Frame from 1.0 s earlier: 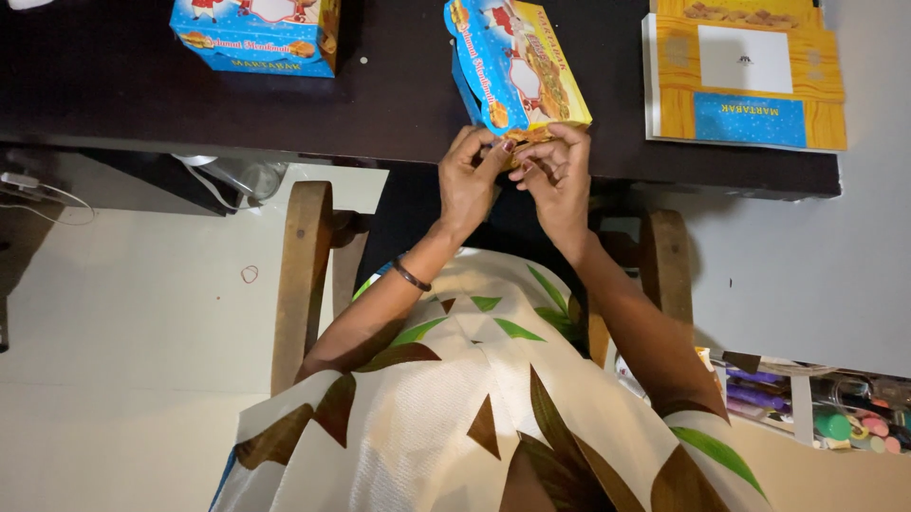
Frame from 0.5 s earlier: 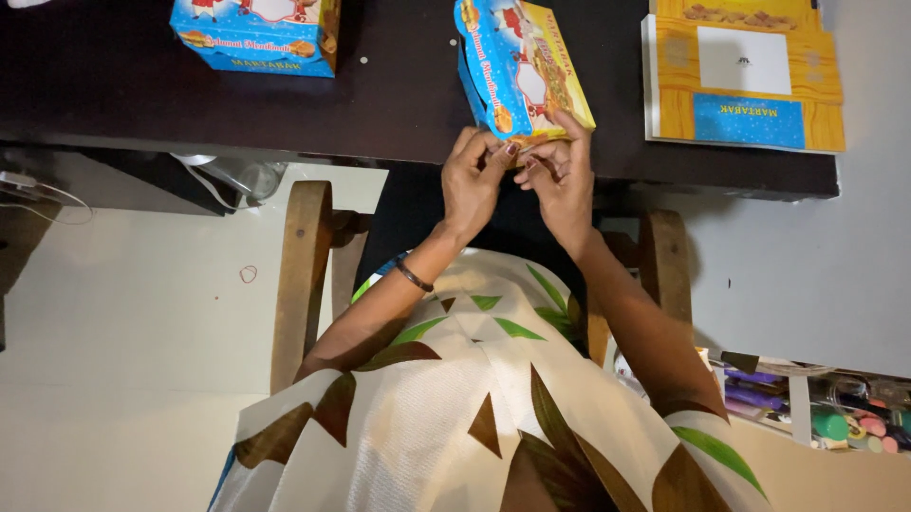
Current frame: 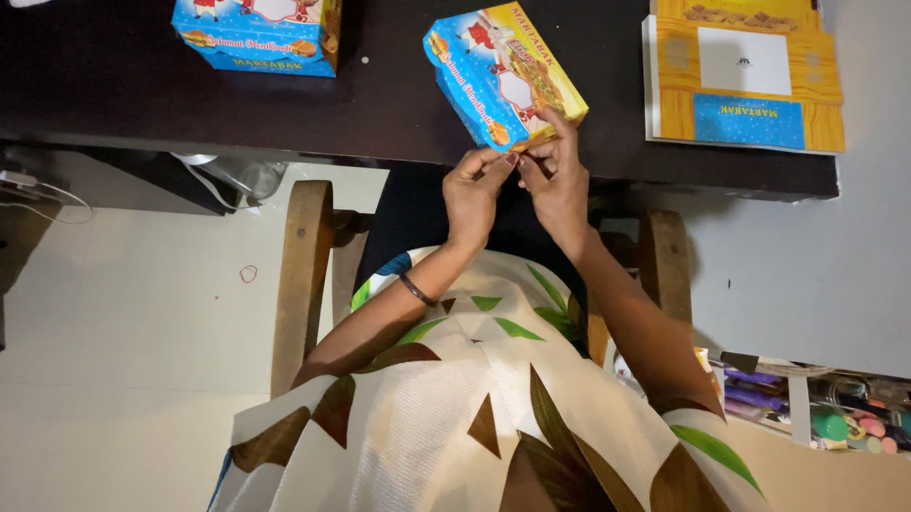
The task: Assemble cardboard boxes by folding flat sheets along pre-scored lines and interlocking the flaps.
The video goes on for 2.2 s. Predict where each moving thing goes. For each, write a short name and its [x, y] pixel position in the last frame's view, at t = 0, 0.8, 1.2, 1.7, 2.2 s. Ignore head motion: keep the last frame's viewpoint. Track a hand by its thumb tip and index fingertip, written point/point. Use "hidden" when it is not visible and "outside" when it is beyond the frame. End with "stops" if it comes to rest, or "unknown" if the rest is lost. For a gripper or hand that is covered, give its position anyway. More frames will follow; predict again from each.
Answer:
left hand: [513, 161]/[512, 152] [510, 159]/[506, 156] [501, 159]/[499, 157] [434, 57]/[433, 49] outside
right hand: [524, 161]/[548, 110] [528, 158]/[546, 110] [531, 160]/[542, 113] [560, 150]/[570, 101] [516, 172]/[514, 149]

